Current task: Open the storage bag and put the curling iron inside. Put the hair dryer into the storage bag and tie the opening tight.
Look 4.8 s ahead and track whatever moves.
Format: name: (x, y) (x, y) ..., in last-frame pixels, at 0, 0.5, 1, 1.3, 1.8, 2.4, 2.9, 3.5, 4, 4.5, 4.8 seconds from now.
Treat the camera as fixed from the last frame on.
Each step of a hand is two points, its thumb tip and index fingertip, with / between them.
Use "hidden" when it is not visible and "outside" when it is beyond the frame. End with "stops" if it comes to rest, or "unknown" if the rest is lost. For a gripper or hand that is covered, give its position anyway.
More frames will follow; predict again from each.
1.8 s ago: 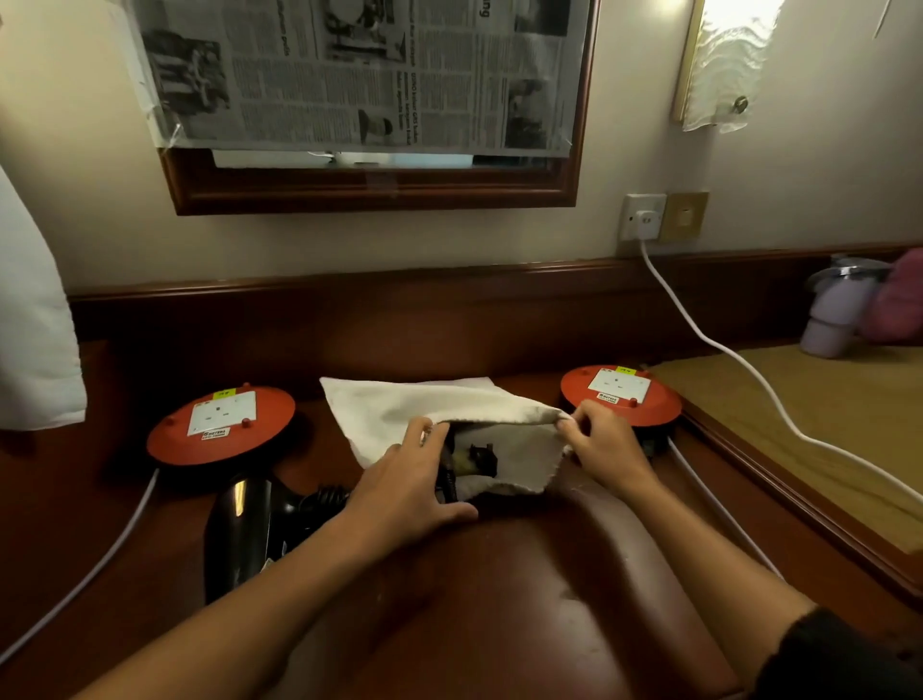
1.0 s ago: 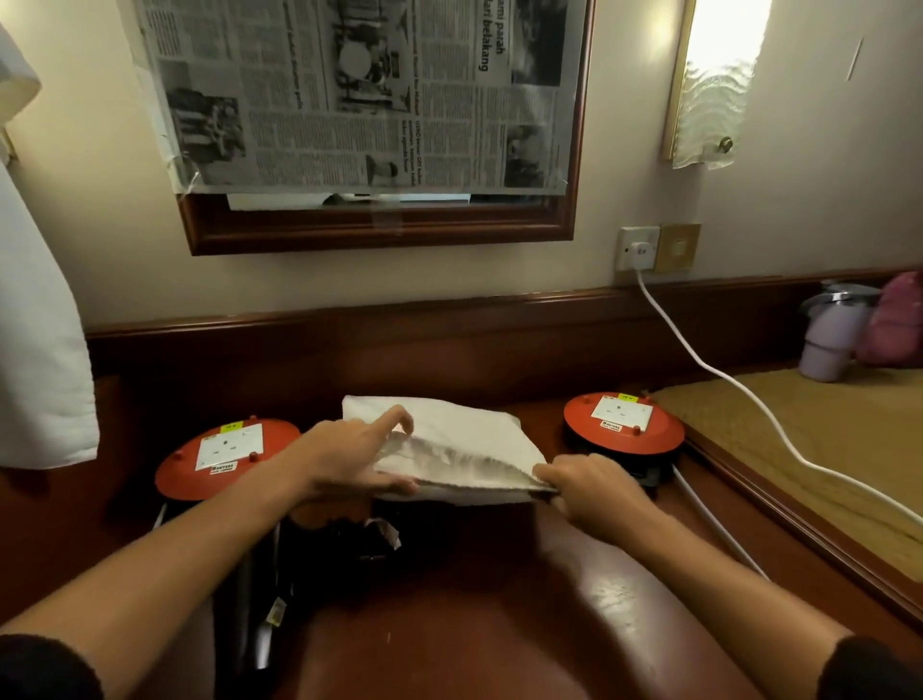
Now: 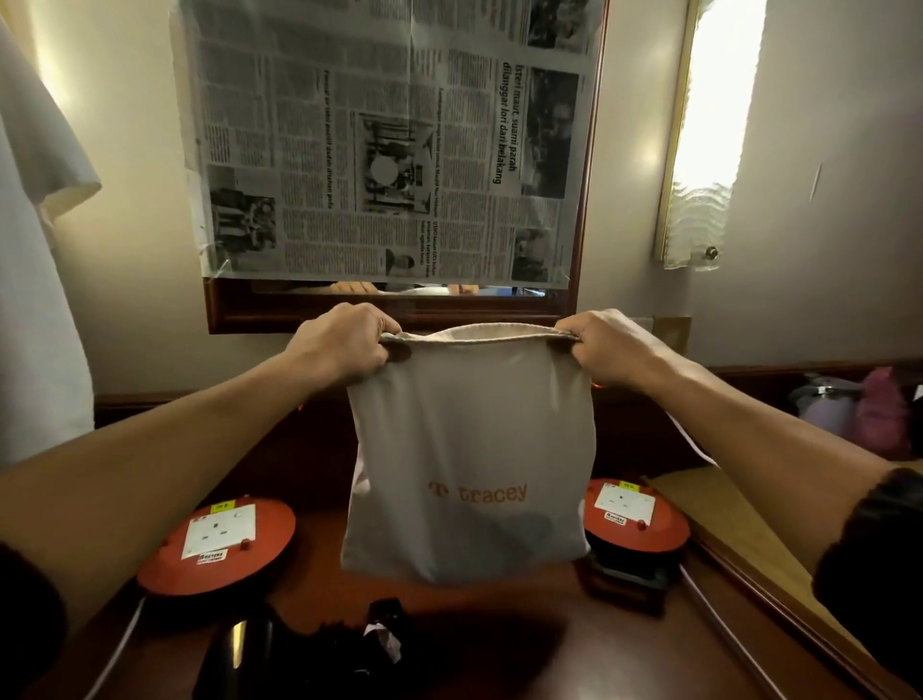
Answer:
white drawstring storage bag: (470, 455) (453, 437) (475, 553) (457, 550) (453, 547) (458, 599) stops
black hair dryer: (274, 657) (274, 657) (274, 657) (274, 657) (274, 657) outside outside outside outside outside outside
left hand: (399, 346)/(409, 353) (374, 375)/(383, 366) (400, 525)/(408, 512) (390, 556)/(385, 565) (379, 587)/(372, 526) outside/(306, 636) outside/(348, 642) outside/(410, 619) outside/(517, 595) outside/(631, 618) (541, 697)/(609, 604)
right hand: (581, 349)/(554, 361) (542, 376)/(534, 390) (575, 542)/(574, 560) (537, 568)/(557, 593) (530, 607)/(534, 567) (391, 681)/(424, 698) (435, 695)/outside outside outside outside outside

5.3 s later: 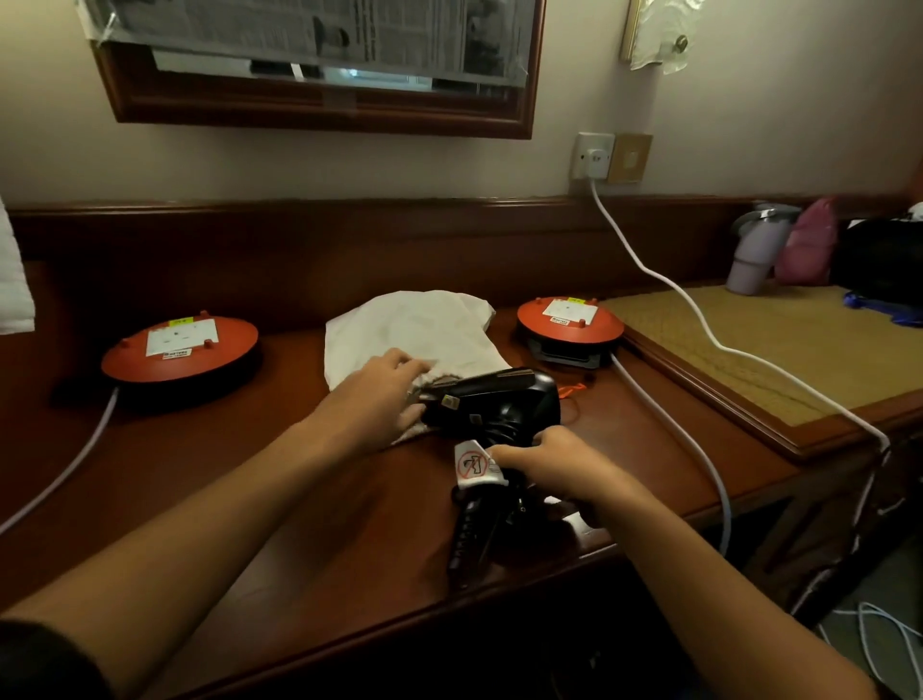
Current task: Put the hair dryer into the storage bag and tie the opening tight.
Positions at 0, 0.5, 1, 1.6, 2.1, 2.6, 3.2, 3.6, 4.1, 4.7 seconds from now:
white drawstring storage bag: (414, 343) (403, 351) (422, 334) (417, 330) (425, 320) (413, 320) (407, 317) (397, 325) (389, 330) (376, 345)
black hair dryer: (502, 416) (493, 413) (460, 400) (497, 381) (495, 374) (479, 366) (477, 365) (465, 369) (461, 372) (404, 399)
left hand: (425, 403)/(431, 361) (371, 410)/(375, 400) (379, 350)/(390, 348) (393, 371)/(414, 346) (417, 363)/(442, 342) (406, 379)/(417, 353) (419, 399)/(432, 370) (402, 404)/(406, 370) (395, 407)/(412, 399) (311, 433)/(335, 409)
right hand: (481, 451)/(500, 468) (499, 445)/(511, 460) (481, 425)/(477, 450) (514, 404)/(517, 426) (511, 377)/(499, 386) (477, 360)/(475, 360) (471, 350)/(480, 362) (457, 358)/(463, 370) (462, 363)/(453, 360) (467, 363)/(460, 379)

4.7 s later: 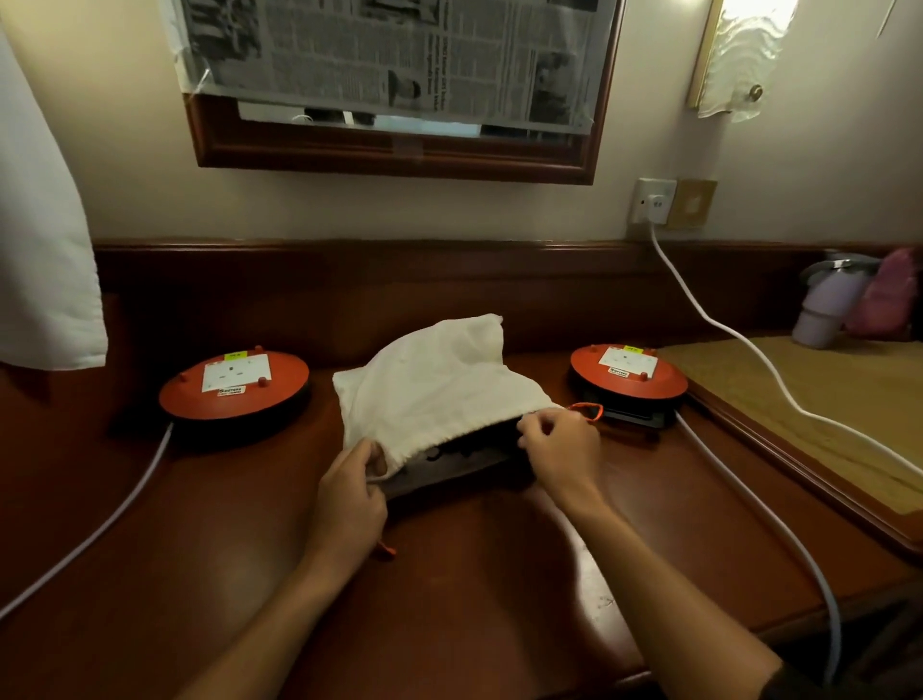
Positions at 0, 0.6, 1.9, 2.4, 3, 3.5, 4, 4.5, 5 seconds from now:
white drawstring storage bag: (437, 400) (439, 399) (459, 406) (455, 406) stops
left hand: (361, 486)/(388, 463) (342, 480)/(368, 448) (369, 465)/(361, 472) (344, 465)/(337, 502) (296, 462)/(286, 471) (358, 473)/(353, 513) (346, 469)/(336, 497) (360, 473)/(350, 468) (394, 477)/(381, 491)
right hand: (527, 419)/(519, 437) (533, 447)/(543, 440) (570, 451)/(572, 458) (567, 425)/(584, 479) (598, 437)/(596, 448) (544, 441)/(556, 484) (596, 430)/(606, 482) (551, 435)/(548, 451) (512, 476)/(529, 484)

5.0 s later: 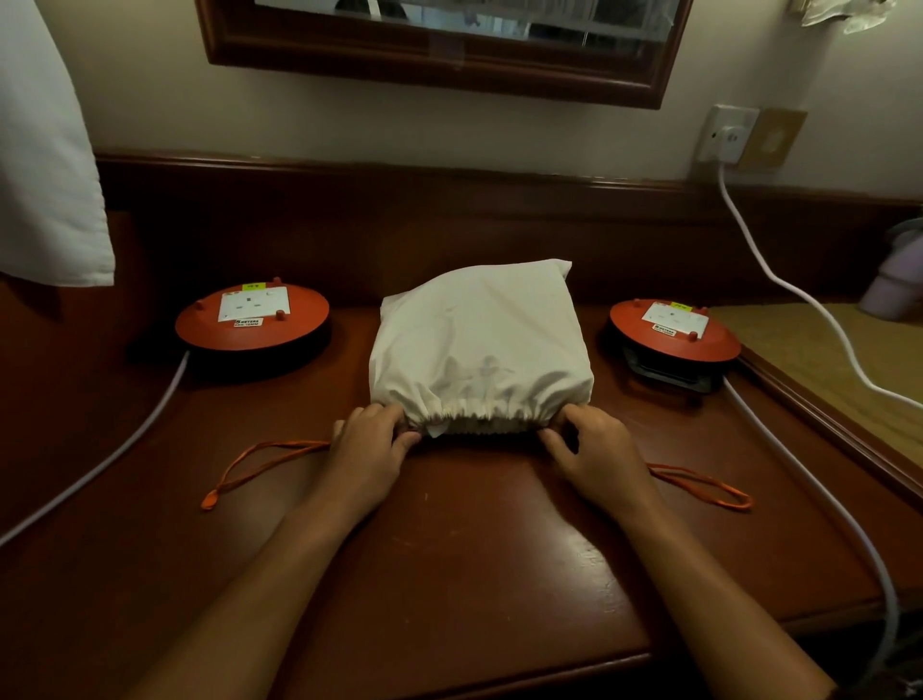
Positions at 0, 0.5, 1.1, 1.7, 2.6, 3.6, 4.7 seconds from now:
white drawstring storage bag: (482, 349) (483, 348) (479, 347) (481, 347) (483, 350) (486, 361) (498, 369)
left hand: (416, 424)/(402, 437) (420, 405)/(392, 442) (371, 401)/(345, 443) (417, 399)/(396, 411) (459, 423)/(441, 446) (404, 442)/(386, 461) (475, 227)/(438, 243)
right hand: (540, 432)/(559, 442) (559, 413)/(574, 429) (586, 409)/(599, 430) (514, 424)/(524, 420) (541, 416)/(544, 433) (601, 435)/(595, 441) (576, 243)/(612, 282)

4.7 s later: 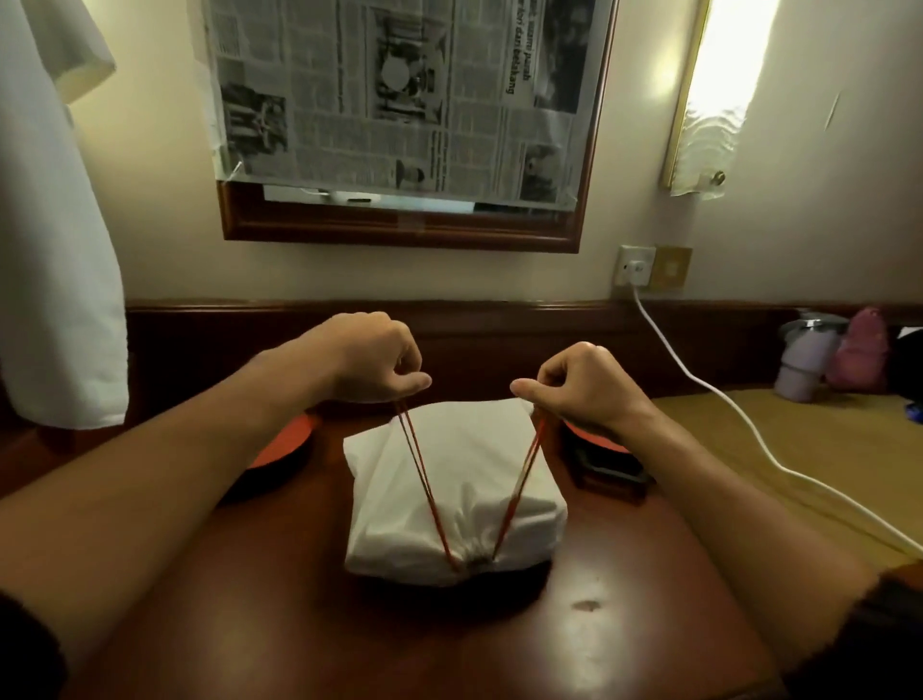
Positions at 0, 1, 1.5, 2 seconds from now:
white drawstring storage bag: (454, 491) (458, 491) (464, 518) (455, 502)
left hand: (434, 374)/(405, 390) (420, 365)/(416, 382) (423, 400)/(409, 387) (439, 447)/(425, 414)
right hand: (512, 381)/(541, 410) (460, 365)/(464, 382) (471, 398)/(474, 382) (466, 462)/(476, 420)

